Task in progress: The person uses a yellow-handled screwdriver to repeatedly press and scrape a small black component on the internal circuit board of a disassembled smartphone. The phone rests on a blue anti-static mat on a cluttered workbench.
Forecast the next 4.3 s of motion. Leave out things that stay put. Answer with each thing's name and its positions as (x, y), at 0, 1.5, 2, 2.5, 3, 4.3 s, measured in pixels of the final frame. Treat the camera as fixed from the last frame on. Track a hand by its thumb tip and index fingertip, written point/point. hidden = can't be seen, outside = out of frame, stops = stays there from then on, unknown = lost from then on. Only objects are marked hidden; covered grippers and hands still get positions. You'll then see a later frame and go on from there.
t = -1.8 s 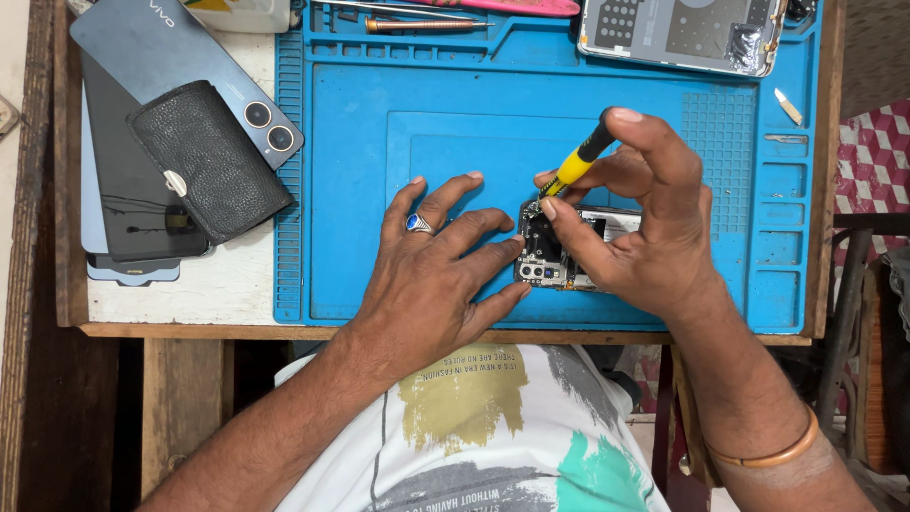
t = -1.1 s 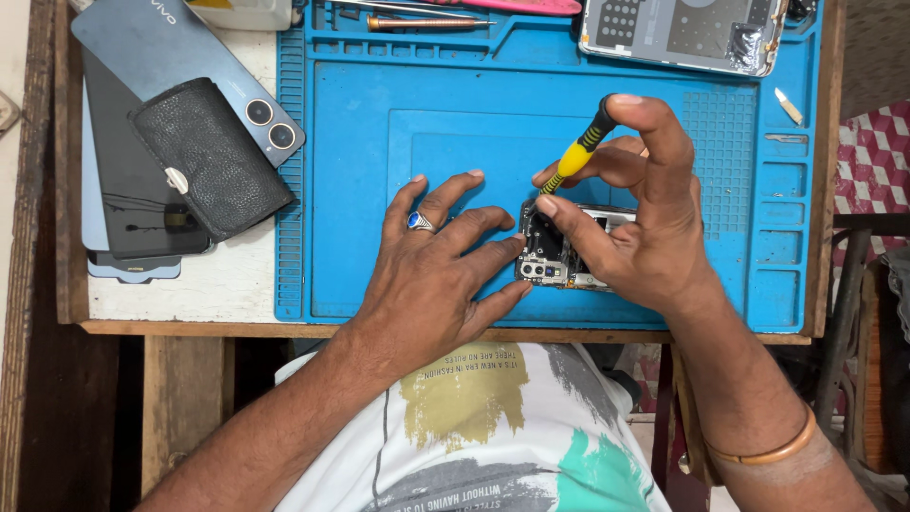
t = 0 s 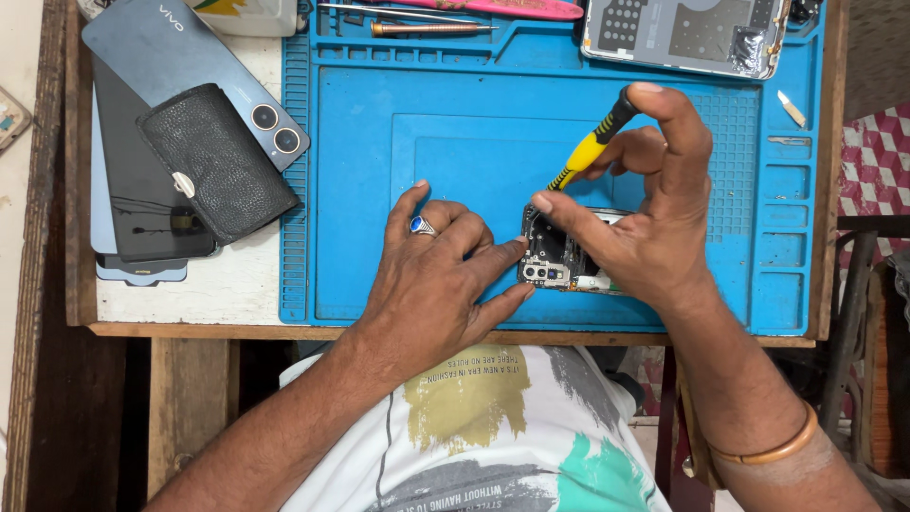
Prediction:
right hand: (541, 200)/(635, 94) (556, 187)/(656, 117) (552, 187)/(647, 128) (552, 196)/(647, 117) (552, 189)/(637, 95) (543, 192)/(635, 109)

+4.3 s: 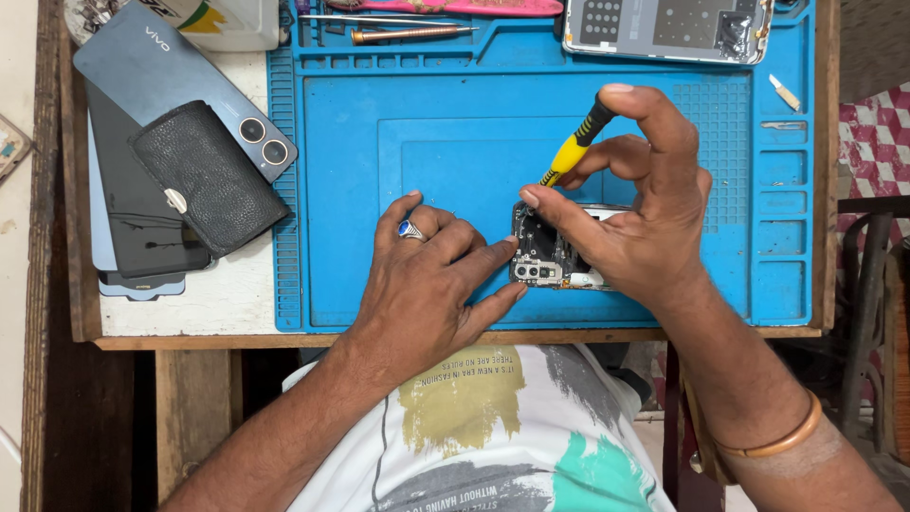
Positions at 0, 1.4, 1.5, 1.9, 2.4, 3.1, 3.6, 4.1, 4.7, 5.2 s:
yellow and black screwdriver: (570, 152) (569, 160) (566, 163) (559, 169) (547, 184) (570, 157) (601, 130) (622, 126) (616, 129) (600, 139)
left hand: (519, 295)/(511, 251) (522, 296)/(512, 249) (522, 296)/(512, 249) (522, 296)/(512, 249) (521, 297)/(512, 249) (520, 296)/(512, 254) (520, 294)/(503, 245) (491, 252)/(484, 242) (525, 272)/(498, 196) (533, 312)/(512, 210)
right hand: (530, 189)/(613, 102) (528, 193)/(614, 109) (532, 191)/(612, 108) (538, 197)/(592, 120) (536, 206)/(566, 143) (542, 203)/(609, 94) (558, 183)/(676, 53) (569, 183)/(719, 54) (576, 176)/(691, 62) (564, 186)/(662, 85)

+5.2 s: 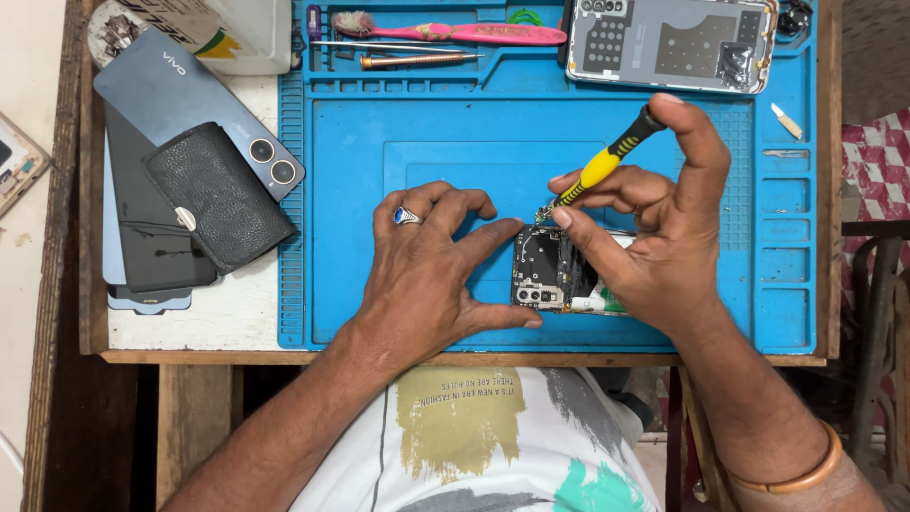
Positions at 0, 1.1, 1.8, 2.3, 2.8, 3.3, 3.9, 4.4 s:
yellow and black screwdriver: (600, 166) (576, 180) (575, 179) (578, 181) (603, 167) (590, 173) (577, 183) (574, 181)
right hand: (565, 211)/(660, 117) (548, 212)/(613, 126) (550, 212)/(612, 128) (543, 211)/(621, 128) (578, 196)/(660, 105) (566, 209)/(645, 117) (540, 221)/(619, 128) (544, 212)/(612, 132)

